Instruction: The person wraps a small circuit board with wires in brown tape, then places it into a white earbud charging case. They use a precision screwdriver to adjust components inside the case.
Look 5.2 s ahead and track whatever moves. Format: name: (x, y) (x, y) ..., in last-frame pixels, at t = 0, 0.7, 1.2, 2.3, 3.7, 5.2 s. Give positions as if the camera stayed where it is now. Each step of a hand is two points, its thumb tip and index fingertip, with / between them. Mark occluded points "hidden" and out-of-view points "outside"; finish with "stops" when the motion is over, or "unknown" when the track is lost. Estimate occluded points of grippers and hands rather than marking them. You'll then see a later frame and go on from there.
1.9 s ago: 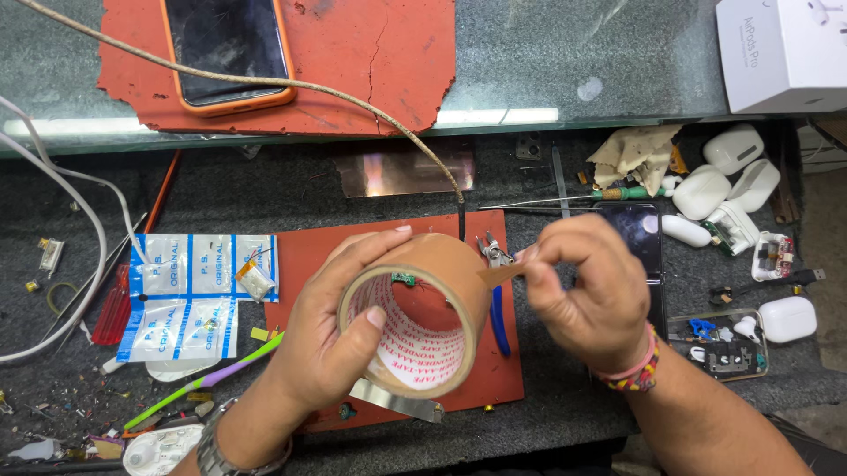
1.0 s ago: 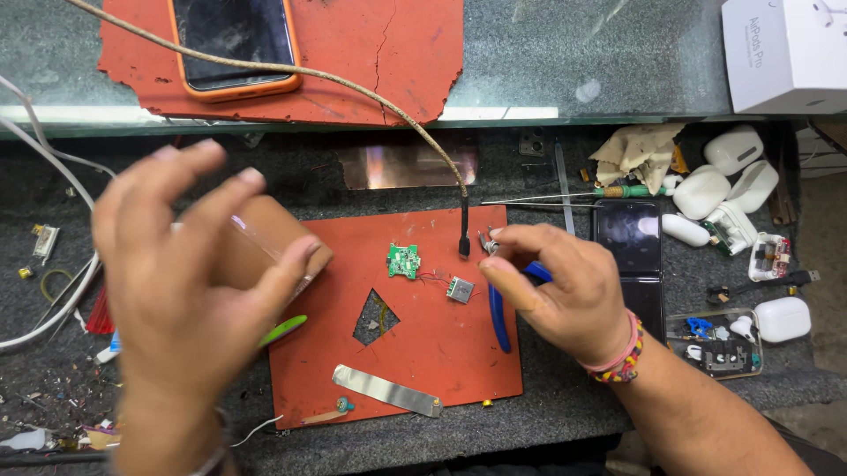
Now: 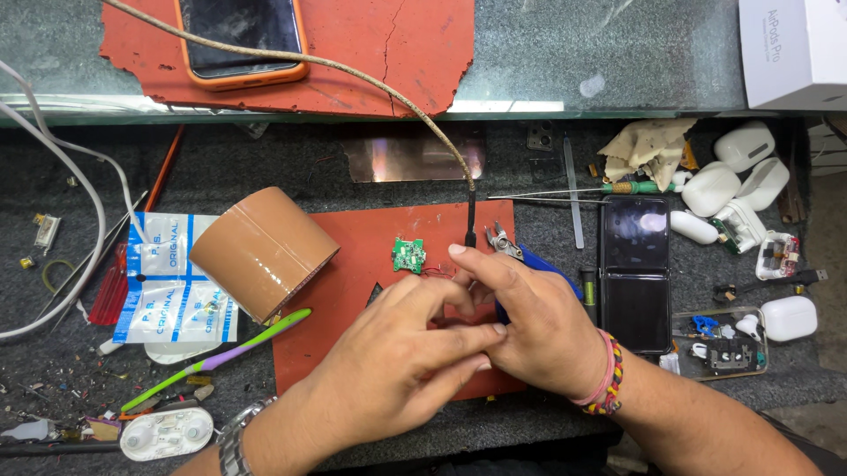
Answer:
small piece of brown tape: (480, 319) (468, 308) (449, 278) (475, 285) (471, 300) (464, 293)
small green circuit board with wired battery: (409, 255) (409, 255) (409, 255) (409, 252) (466, 215) (438, 233)
left hand: (474, 368)/(498, 337) (445, 323)/(443, 315) (414, 281)/(422, 268) (471, 301)/(449, 282) (457, 302)/(470, 284) (458, 306)/(460, 296)
right hand: (454, 323)/(453, 245) (480, 294)/(466, 247) (526, 247)/(454, 263) (493, 270)/(488, 267) (488, 299)/(497, 293) (477, 303)/(476, 282)

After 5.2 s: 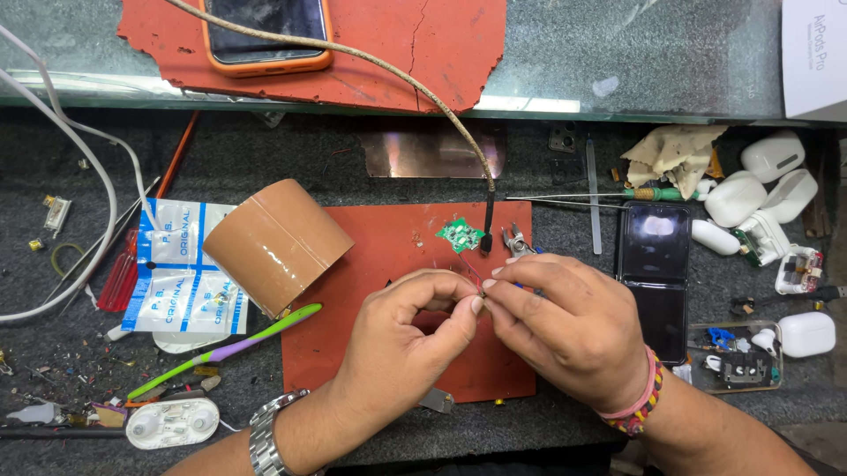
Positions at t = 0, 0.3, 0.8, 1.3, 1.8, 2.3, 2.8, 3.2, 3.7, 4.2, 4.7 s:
small green circuit board with wired battery: (461, 235) (467, 237) (465, 238) (471, 241) (466, 256) (478, 249) (460, 264) (467, 263) (469, 268) (484, 235) (471, 230)
left hand: (474, 309)/(475, 298) (469, 311)/(470, 300) (475, 322)/(478, 288) (476, 325)/(472, 278) (480, 330)/(478, 277) (471, 317)/(464, 267) (476, 333)/(480, 276) (459, 299)/(458, 251) (461, 306)/(453, 243) (453, 298)/(436, 240) (460, 302)/(446, 270)
right hand: (492, 307)/(494, 286) (492, 310)/(491, 290) (491, 300)/(493, 288) (494, 299)/(501, 292) (490, 302)/(517, 304) (492, 301)/(503, 277) (499, 297)/(498, 279) (495, 291)/(493, 271) (484, 309)/(484, 266) (491, 315)/(487, 260) (491, 322)/(489, 261)

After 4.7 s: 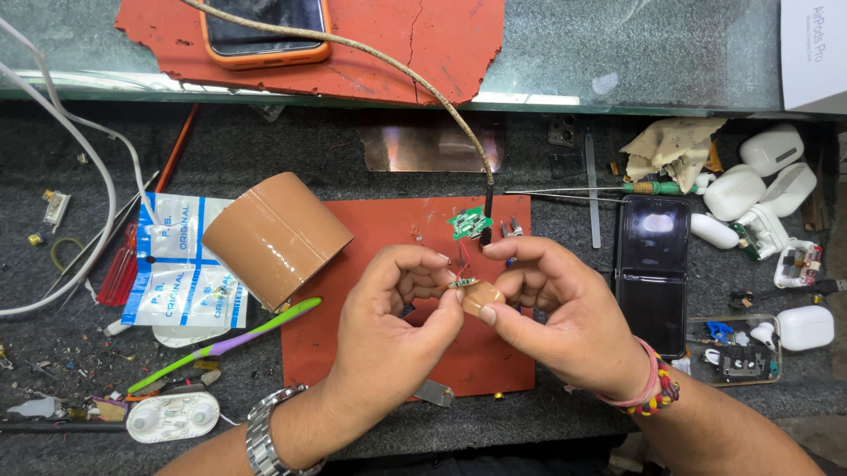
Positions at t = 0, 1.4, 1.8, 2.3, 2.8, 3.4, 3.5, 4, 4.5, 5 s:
small piece of brown tape: (480, 297) (498, 286) (479, 297) (468, 299) (461, 291) (463, 291) (463, 291) (459, 295) (471, 289) (474, 298)
small green circuit board with wired battery: (470, 223) (430, 234) (420, 236) (411, 238) (419, 225) (417, 227) (412, 231) (417, 220) (402, 235) (406, 238)
left hand: (459, 295)/(445, 263) (467, 300)/(469, 280) (462, 298)/(463, 282) (460, 292)/(455, 274) (455, 286)/(453, 273) (456, 293)/(453, 279) (456, 293)/(451, 278) (450, 288)/(445, 275) (451, 285)/(453, 266) (458, 291)/(461, 268)
right hand: (491, 315)/(488, 255) (498, 287)/(503, 271) (489, 294)/(502, 282) (475, 293)/(502, 286) (479, 308)/(513, 261) (483, 310)/(507, 252) (482, 310)/(505, 257) (484, 318)/(499, 264) (470, 300)/(484, 258) (478, 292)/(477, 278)

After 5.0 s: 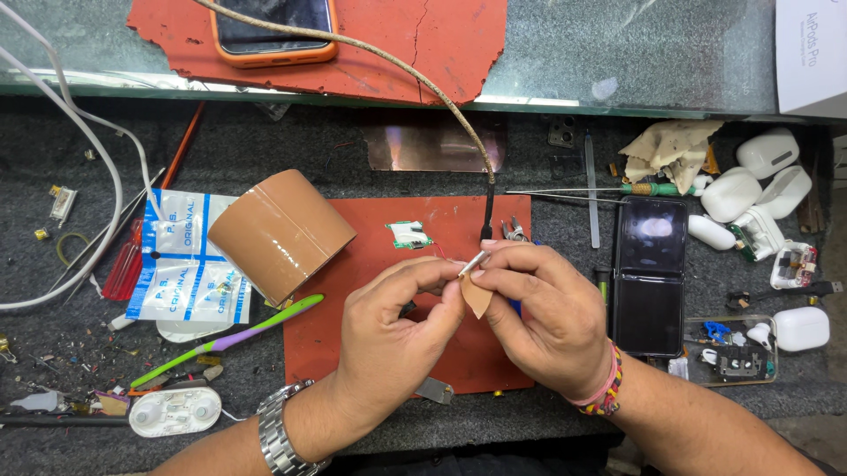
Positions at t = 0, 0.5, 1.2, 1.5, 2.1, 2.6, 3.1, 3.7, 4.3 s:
small piece of brown tape: (475, 295) (465, 313) (535, 263) (537, 262) (580, 249) (561, 279) (544, 340) (520, 369) hidden
small green circuit board with wired battery: (409, 235) (396, 228) (428, 227) (470, 222) (467, 214) (479, 225) (448, 228) (463, 237) (416, 233)
left hand: (460, 288)/(462, 265) (443, 273)/(446, 250) (465, 291)/(467, 275) (465, 295)/(469, 273) (453, 281)/(459, 256) (471, 299)/(476, 280) (467, 298)/(467, 283) (449, 295)/(465, 270) (453, 288)/(446, 262)
right hand: (479, 289)/(478, 274) (480, 314)/(475, 298) (500, 287)/(522, 257) (504, 277)/(523, 246) (585, 244)/(563, 241) (513, 283)/(544, 261) (502, 322)/(544, 306) (491, 352)/(524, 348) (511, 318)/(513, 315)

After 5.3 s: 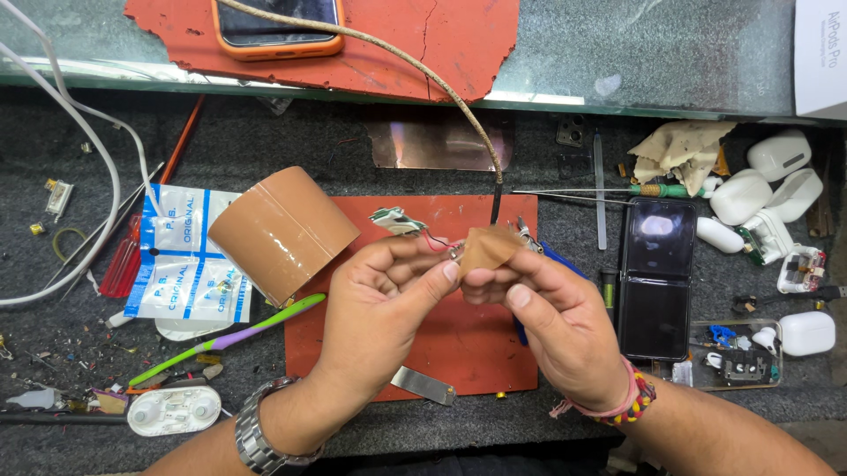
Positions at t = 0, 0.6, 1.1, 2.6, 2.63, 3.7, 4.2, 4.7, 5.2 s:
small piece of brown tape: (487, 250) (483, 248) (470, 247) (508, 274) (508, 274) (495, 280) (475, 283) stops
small green circuit board with wired battery: (398, 222) (380, 237) (381, 241) (417, 256) (416, 252) (454, 209) (453, 211) (448, 212) (446, 209)
left hand: (445, 268)/(445, 245) (432, 257)/(451, 239) (444, 266)/(452, 235) (461, 282)/(473, 264) (462, 281)/(474, 264) (458, 280)/(466, 236) (456, 290)/(463, 239) (460, 284)/(458, 244) (459, 289)/(458, 237)
right hand: (521, 293)/(495, 249) (532, 317)/(473, 251) (521, 335)/(474, 249) (498, 277)/(496, 266) (499, 277)/(497, 267) (516, 273)/(511, 269) (498, 281)/(489, 272) stops

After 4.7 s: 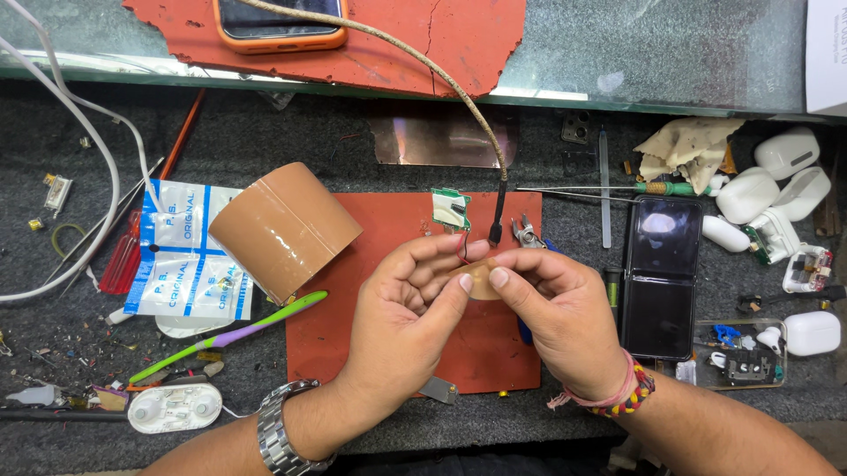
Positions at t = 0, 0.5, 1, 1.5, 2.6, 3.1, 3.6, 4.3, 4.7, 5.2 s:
small piece of brown tape: (482, 282) (481, 281) (478, 284) (481, 287) (489, 288) (486, 301) (494, 294) (484, 294) (481, 294) (478, 271)
small green circuit board with wired battery: (451, 209) (450, 206) (450, 204) (450, 213) (461, 226) (514, 230) (519, 213) (534, 225) (540, 236) (515, 203)
left hand: (463, 282)/(461, 242) (463, 287)/(462, 235) (458, 292)/(460, 234) (462, 286)/(457, 245) (469, 289)/(440, 216) (472, 288)/(463, 250) (473, 292)/(467, 256) (469, 289)/(456, 256) (468, 286)/(453, 270) (461, 282)/(439, 274)
right hand: (502, 275)/(489, 267) (502, 280)/(489, 270) (501, 284)/(491, 272) (499, 284)/(489, 275) (502, 279)/(499, 278) (495, 293)/(498, 287) (506, 283)/(503, 283) (502, 289)/(497, 277) (500, 290)/(492, 279) (494, 291)/(491, 271)

